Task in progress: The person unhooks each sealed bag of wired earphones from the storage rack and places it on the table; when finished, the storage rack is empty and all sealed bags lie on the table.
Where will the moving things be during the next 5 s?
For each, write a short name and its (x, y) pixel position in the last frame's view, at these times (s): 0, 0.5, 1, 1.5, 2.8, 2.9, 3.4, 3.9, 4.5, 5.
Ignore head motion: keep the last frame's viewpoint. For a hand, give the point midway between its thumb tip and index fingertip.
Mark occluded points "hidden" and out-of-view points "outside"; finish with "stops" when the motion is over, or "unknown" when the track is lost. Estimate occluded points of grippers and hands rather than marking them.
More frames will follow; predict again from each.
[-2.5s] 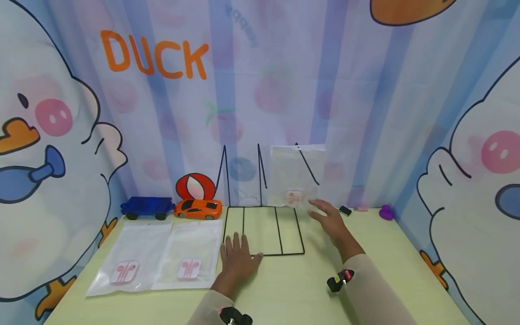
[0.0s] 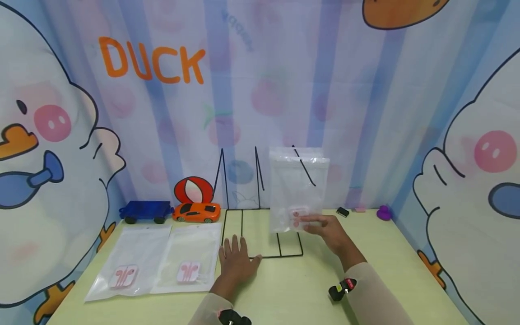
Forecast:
sealed bag with pink earphones: (298, 195) (302, 204) (305, 209) (308, 216) (319, 226) (318, 229) (324, 239) (333, 239) (332, 245) (332, 249)
right hand: (296, 219) (301, 227) (305, 233) (310, 240) (320, 252) (322, 254) (332, 254) (339, 252) stops

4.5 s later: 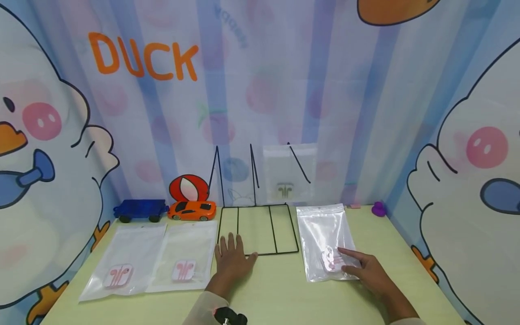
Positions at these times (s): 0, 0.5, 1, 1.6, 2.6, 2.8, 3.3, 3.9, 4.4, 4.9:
right hand: (333, 252) (333, 253) (336, 251) (336, 253) (323, 228) (315, 219) (307, 207) (305, 193) (300, 185) (295, 186)

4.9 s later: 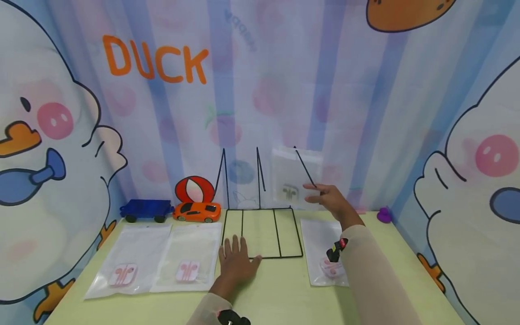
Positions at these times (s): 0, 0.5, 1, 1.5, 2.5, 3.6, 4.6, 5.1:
sealed bag with dark gray earphones: (297, 179) (299, 184) (301, 194) (306, 204) (311, 218) (315, 228) (350, 249) (362, 253)
right hand: (300, 190) (304, 192) (308, 201) (315, 210) (320, 223) (327, 235) (358, 246) (370, 245)

